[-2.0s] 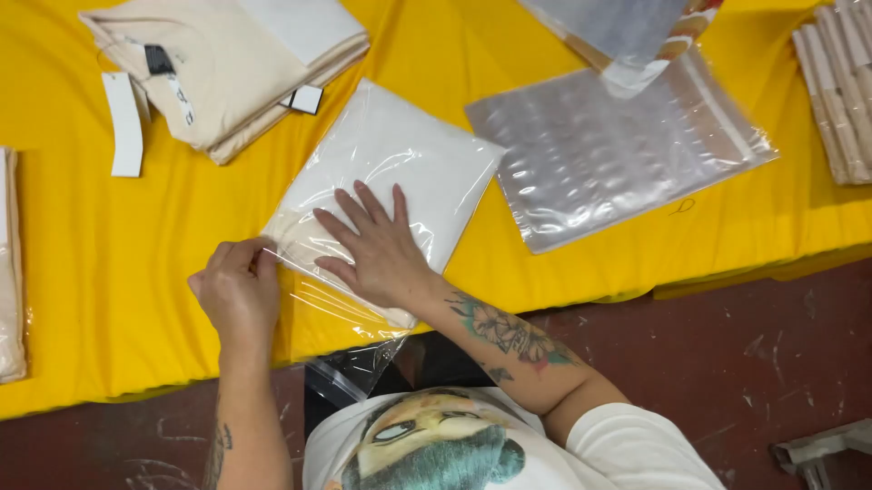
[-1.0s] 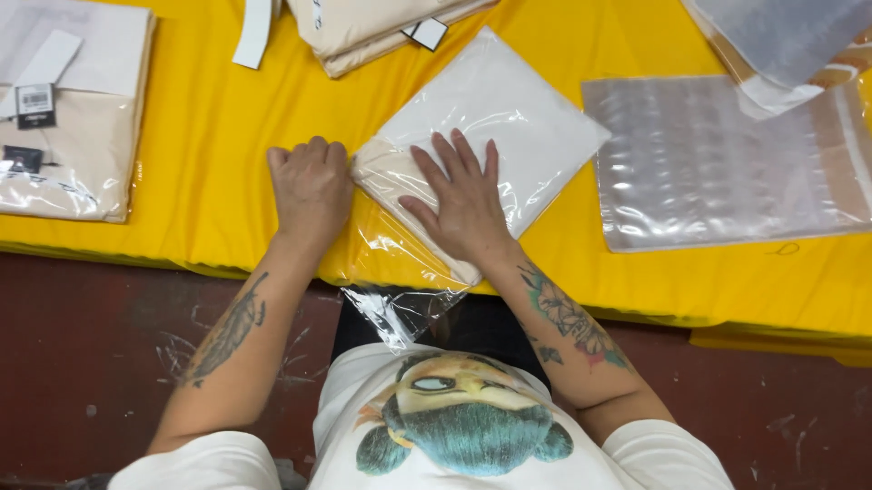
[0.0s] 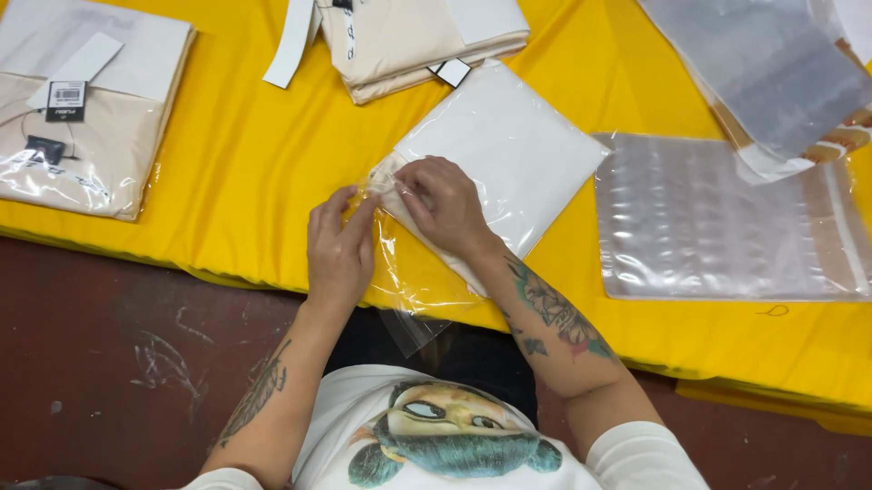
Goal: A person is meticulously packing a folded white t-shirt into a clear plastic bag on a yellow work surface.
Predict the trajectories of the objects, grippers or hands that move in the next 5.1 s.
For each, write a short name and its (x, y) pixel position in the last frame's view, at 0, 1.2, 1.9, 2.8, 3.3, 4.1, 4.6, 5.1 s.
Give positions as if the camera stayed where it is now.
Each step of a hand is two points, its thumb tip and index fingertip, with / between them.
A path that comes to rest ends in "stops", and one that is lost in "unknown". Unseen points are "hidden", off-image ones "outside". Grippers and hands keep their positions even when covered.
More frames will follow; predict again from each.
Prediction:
folded t-shirt in clear plastic bag: (484, 177) (488, 172) (481, 175) (484, 180) (502, 178) stops
left hand: (367, 218)/(377, 201) (365, 200)/(359, 175) (353, 201)/(358, 189) (358, 181)/(357, 173) (366, 168)/(371, 159) (384, 171)/(383, 176) (379, 173)/(378, 174) (384, 182)/(383, 179)
right hand: (398, 184)/(407, 193) (387, 194)/(396, 201) (380, 204)/(384, 205) (390, 193)/(390, 195) (420, 170)/(420, 158) (418, 180)/(418, 168) stops

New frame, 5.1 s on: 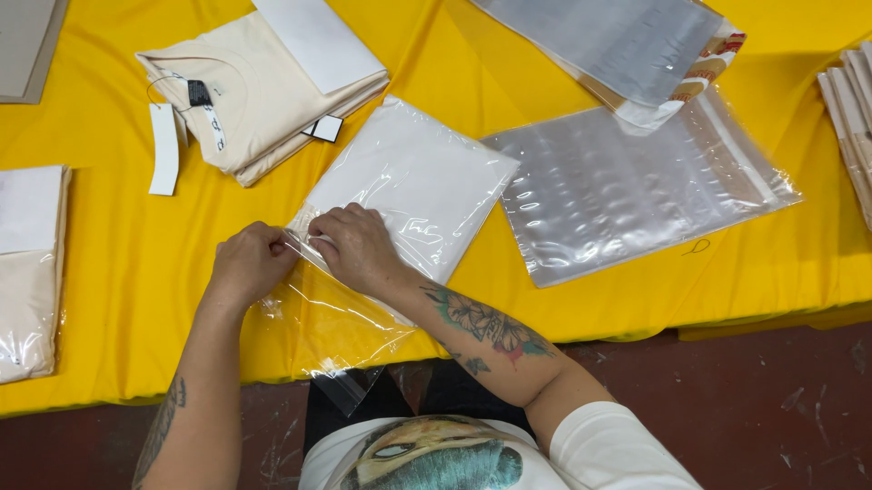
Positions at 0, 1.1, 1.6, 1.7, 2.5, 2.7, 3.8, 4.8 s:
folded t-shirt in clear plastic bag: (406, 207) (382, 217) (380, 221) (381, 221) (401, 293) (395, 296) (398, 294) (386, 306)
left hand: (290, 253)/(290, 249) (256, 301)/(267, 269) (314, 340)/(318, 333) (309, 344)/(314, 333) (288, 301)/(283, 295) (288, 311)/(286, 305) (262, 293)/(263, 292) (271, 298)/(271, 290)
right hand: (315, 240)/(311, 232) (314, 324)/(308, 283) (356, 320)/(363, 298) (375, 322)/(377, 306) (329, 258)/(326, 238) (334, 251)/(336, 233) (330, 263)/(337, 242) (398, 389)/(382, 374)

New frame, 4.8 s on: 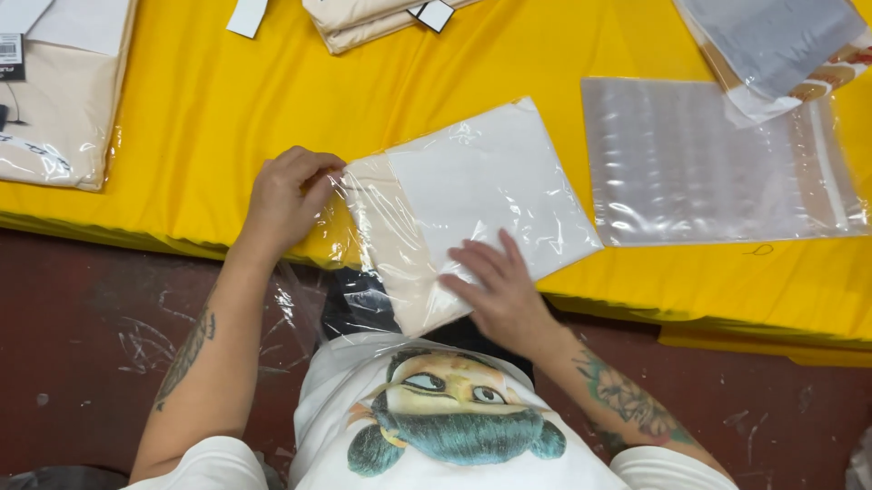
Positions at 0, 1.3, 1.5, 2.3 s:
folded t-shirt in clear plastic bag: (456, 215) (482, 131) (498, 110) (505, 102)
left hand: (339, 175)/(342, 167) (371, 211)/(385, 187) (401, 196)/(416, 174) (407, 159)/(419, 129)
right hand: (449, 296)/(439, 278) (449, 327)/(451, 247) (476, 283)/(491, 201) (560, 243)/(547, 218)

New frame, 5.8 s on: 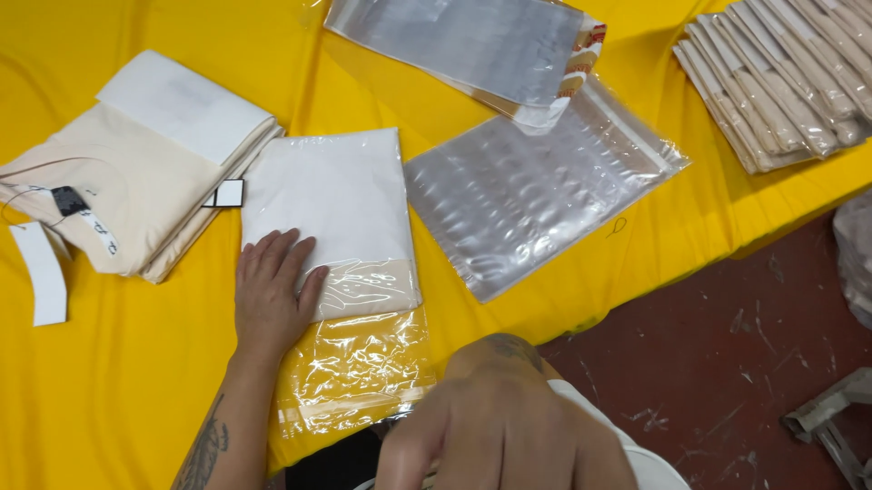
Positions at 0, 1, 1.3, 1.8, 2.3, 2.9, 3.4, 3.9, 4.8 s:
folded t-shirt in clear plastic bag: (331, 234) (331, 234) (331, 234) (331, 234) (333, 233) (337, 236) (335, 242) (337, 255) (332, 255)
right hand: outside/(508, 488) outside/(514, 178) outside/(493, 258) outside (437, 315)/(409, 300) (426, 328)/(412, 325) (424, 337)/(411, 323) (436, 359)/(425, 356) (347, 371)/(314, 314)

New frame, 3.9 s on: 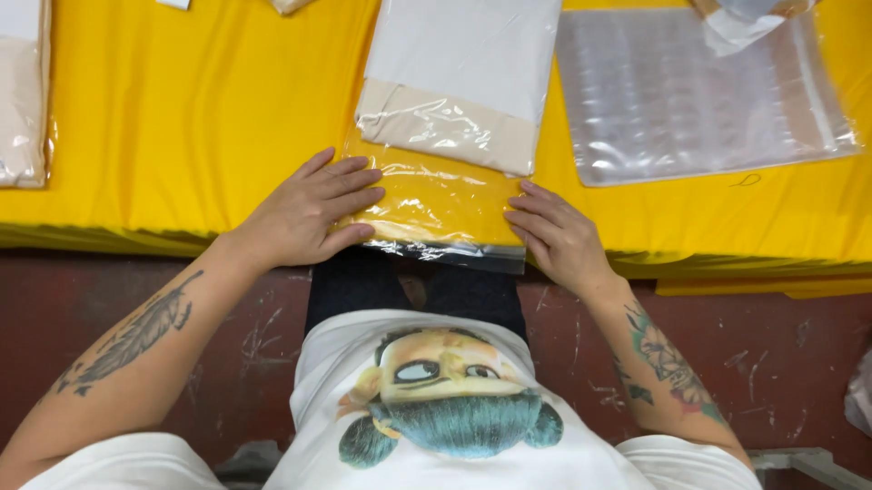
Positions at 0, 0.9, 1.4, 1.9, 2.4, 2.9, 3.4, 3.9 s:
left hand: (374, 231)/(382, 196) (407, 235)/(416, 211) (418, 228)/(417, 226) (424, 230)/(418, 233) (400, 226)/(397, 222) (400, 232)/(394, 229) (394, 220)/(396, 221) (401, 226)/(394, 227)
right hand: (512, 224)/(504, 216) (424, 197)/(419, 124) stops

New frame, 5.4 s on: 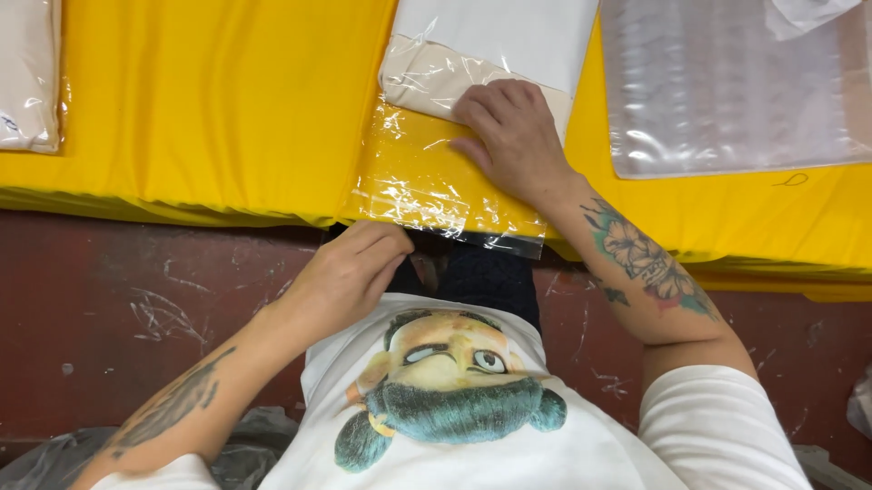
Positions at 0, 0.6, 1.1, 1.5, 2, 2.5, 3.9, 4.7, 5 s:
folded t-shirt in clear plastic bag: (485, 49) (459, 97) (467, 117) (478, 134) (481, 132) (483, 130) (469, 98) (473, 77) (470, 79)
left hand: (401, 256)/(407, 250) (358, 179)/(362, 146) (324, 139)/(327, 112) (344, 134)/(345, 126) (334, 124)/(335, 124) (334, 121)/(336, 123) (320, 123)/(328, 122) (340, 114)/(340, 111) (335, 114)/(341, 107)
right hand: (450, 137)/(460, 113) (423, 149)/(426, 150) (458, 104)/(460, 60) (464, 135)/(474, 92) (460, 137)/(472, 90) (459, 138)/(471, 90) (456, 105)/(462, 46) (364, 127)/(362, 81) (389, 126)/(371, 99)

